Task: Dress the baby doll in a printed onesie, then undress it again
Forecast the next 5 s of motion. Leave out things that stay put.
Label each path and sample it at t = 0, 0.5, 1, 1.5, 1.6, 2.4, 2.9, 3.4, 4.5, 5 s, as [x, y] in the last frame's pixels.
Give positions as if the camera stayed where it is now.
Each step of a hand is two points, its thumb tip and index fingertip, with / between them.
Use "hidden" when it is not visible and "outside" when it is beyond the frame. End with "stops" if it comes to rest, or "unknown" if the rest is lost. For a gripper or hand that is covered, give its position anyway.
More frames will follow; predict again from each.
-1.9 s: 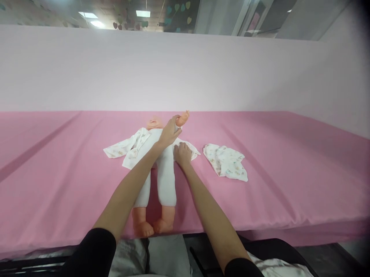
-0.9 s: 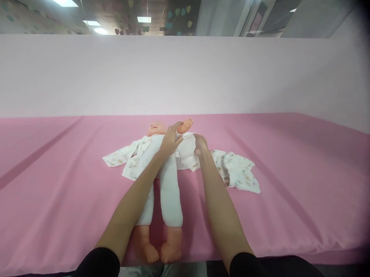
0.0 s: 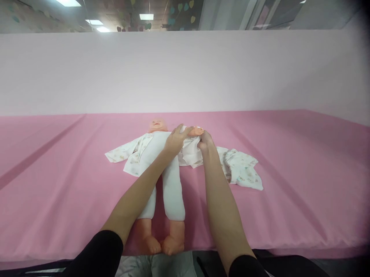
left hand: [181, 136]/[191, 127] [181, 139]/[188, 133] [184, 139]/[187, 136] [184, 140]/[188, 140] [183, 141]/[188, 140] [184, 142]/[189, 140] [185, 141]/[188, 138] [186, 140]/[186, 135] [184, 144]/[182, 139] [174, 131]/[179, 130]

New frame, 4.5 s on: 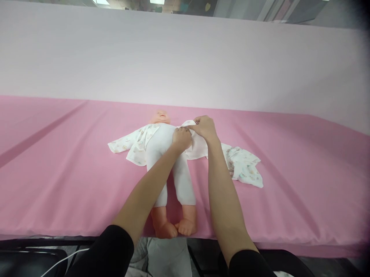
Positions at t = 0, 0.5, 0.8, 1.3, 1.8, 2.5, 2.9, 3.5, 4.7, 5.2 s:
white printed long-sleeved baby top: [147, 139] [150, 137] [158, 136] [173, 134] [172, 134] [165, 133] [166, 129] [165, 131] [162, 129] [161, 134]
left hand: [189, 137]/[187, 132] [180, 123]/[185, 123] [179, 112]/[184, 117] [174, 123]/[179, 118] [164, 125]/[169, 125] [147, 135]/[147, 140] unknown

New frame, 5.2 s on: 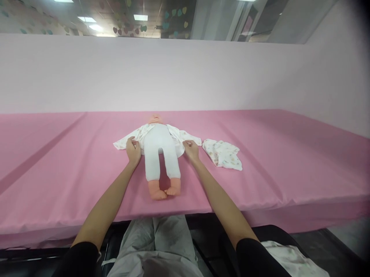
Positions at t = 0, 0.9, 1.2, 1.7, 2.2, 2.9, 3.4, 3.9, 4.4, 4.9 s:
white printed baby pants: [223, 154] [223, 154] [223, 154] [221, 149] [191, 91] [160, 111] [161, 111] [214, 88] [168, 158] [170, 169]
left hand: [137, 142]/[136, 137] [141, 141]/[140, 136] [141, 146]/[141, 143] [140, 146]/[141, 144] [168, 91]/[166, 73] [147, 50]/[152, 68] [153, 75]/[154, 54] [169, 53]/[165, 44] [161, 126]/[160, 126] [163, 147]/[152, 148]
right hand: [184, 143]/[184, 143] [182, 143]/[181, 144] [204, 138]/[206, 135] [228, 139]/[226, 132] [198, 65]/[192, 45] [172, 97]/[177, 96] [188, 64]/[191, 60] [232, 19]/[231, 31] [168, 133]/[163, 126] [159, 158]/[164, 158]

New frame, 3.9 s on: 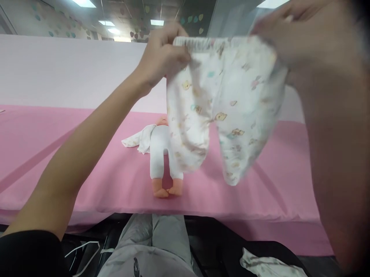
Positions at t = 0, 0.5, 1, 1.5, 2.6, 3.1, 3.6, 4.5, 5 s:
white printed baby pants: [221, 96] [174, 157] [176, 166] [178, 165] [170, 167] [172, 168] [176, 173] stops
left hand: [183, 62]/[181, 55] [169, 127]/[168, 127] [170, 147]/[159, 147] [169, 162]/[163, 157] [166, 156]/[165, 156] [164, 149]/[168, 153] [161, 148]/[166, 147] [167, 153]/[171, 152] [167, 158]/[171, 156]
right hand: [243, 35]/[242, 44] [176, 134]/[171, 128] [166, 157]/[170, 157] [173, 157]/[170, 152] [165, 148]/[163, 148] [164, 159]/[165, 154] unknown

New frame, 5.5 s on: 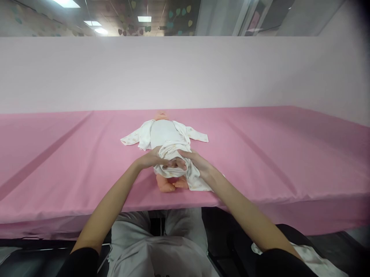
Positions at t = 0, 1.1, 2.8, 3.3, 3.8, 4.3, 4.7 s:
white printed baby pants: [178, 160] [194, 151] [167, 159] [161, 160] [159, 158] [159, 152] [166, 152]
left hand: [173, 164]/[175, 158] [166, 181]/[173, 177] [162, 158]/[162, 150] [162, 164]/[162, 155] unknown
right hand: [175, 150]/[178, 157] [203, 144]/[210, 156] [174, 146]/[173, 146] [171, 164]/[162, 152] [167, 157]/[161, 151] [165, 156]/[163, 153] [168, 167]/[160, 165]

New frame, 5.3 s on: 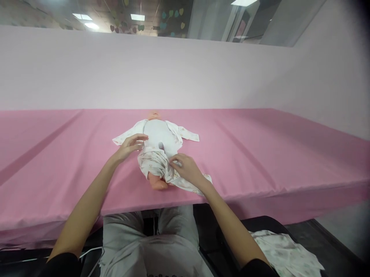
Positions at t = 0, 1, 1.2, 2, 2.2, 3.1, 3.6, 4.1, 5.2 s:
white printed baby pants: [162, 165] [163, 159] [164, 159] [166, 157] [166, 157] [164, 158] stops
left hand: [146, 148]/[150, 140] [161, 144]/[161, 136] [157, 139]/[156, 133] [158, 141]/[157, 141] [158, 138]/[158, 137] [162, 146]/[162, 142] [163, 150]/[163, 144] [160, 143]/[162, 142] [160, 149]/[164, 145]
right hand: [172, 162]/[169, 162] [169, 149]/[160, 145] [169, 150]/[171, 150] [163, 151]/[170, 146] [158, 140]/[165, 140] [163, 146]/[161, 144] [164, 143]/[161, 141] [160, 141]/[160, 140] [165, 159]/[164, 148]

